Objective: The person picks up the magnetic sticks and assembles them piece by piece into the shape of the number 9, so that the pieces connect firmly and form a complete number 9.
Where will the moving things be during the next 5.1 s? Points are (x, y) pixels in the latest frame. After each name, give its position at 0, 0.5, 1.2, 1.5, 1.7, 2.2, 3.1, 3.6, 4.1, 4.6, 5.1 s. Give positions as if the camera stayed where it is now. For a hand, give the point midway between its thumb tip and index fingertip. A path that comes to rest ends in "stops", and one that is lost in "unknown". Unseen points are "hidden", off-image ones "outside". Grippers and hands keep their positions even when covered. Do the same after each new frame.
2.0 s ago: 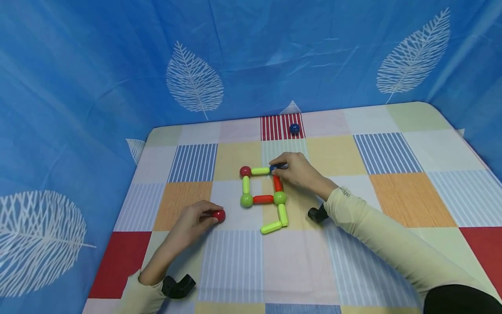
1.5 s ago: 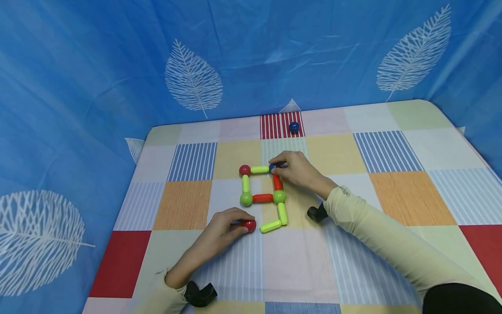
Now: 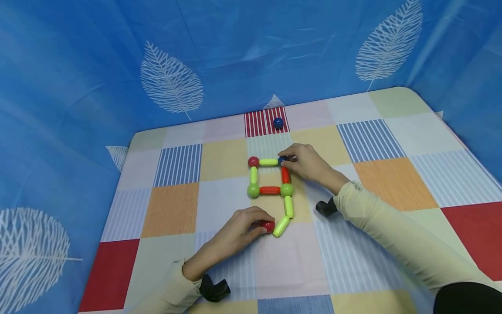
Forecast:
red magnetic ball: (269, 227) (268, 226) (270, 223) (272, 223) (273, 223) (280, 226) (286, 225) (286, 226) (289, 225) (290, 224) (293, 224)
lime-green magnetic stick: (282, 227) (281, 226) (283, 237) stops
left hand: (273, 227) (273, 226) (274, 224) (277, 224) (279, 225) (285, 226) (291, 227) (291, 228) (293, 227) (295, 225) (299, 225)
right hand: (283, 159) (285, 217) (286, 238) (287, 209) (292, 163) (283, 160) (288, 197) (292, 209) (290, 209) (281, 154) (278, 159)

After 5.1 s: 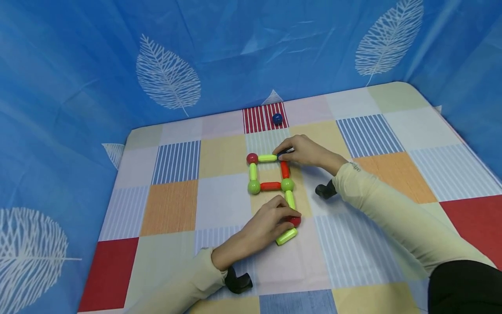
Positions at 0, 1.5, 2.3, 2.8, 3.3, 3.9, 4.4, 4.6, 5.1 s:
lime-green magnetic stick: (287, 236) (286, 235) (272, 221) (275, 221) stops
left hand: (300, 222) (287, 238) (274, 224) (277, 224) (277, 224) (276, 223) (266, 162) (264, 135) (280, 113)

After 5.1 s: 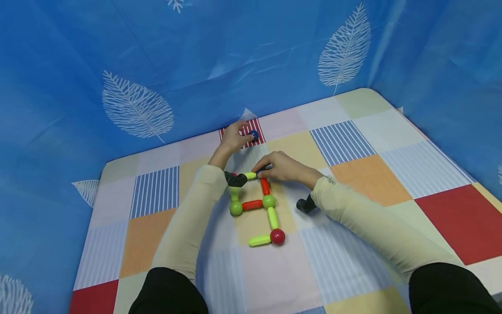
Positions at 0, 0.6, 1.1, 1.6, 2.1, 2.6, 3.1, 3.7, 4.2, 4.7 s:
blue magnetic ball: (253, 135) (243, 137) (204, 159) (190, 210) (228, 240) (239, 244) stops
left hand: (252, 129) (249, 134) (209, 156) (196, 208) (233, 241) (246, 244) stops

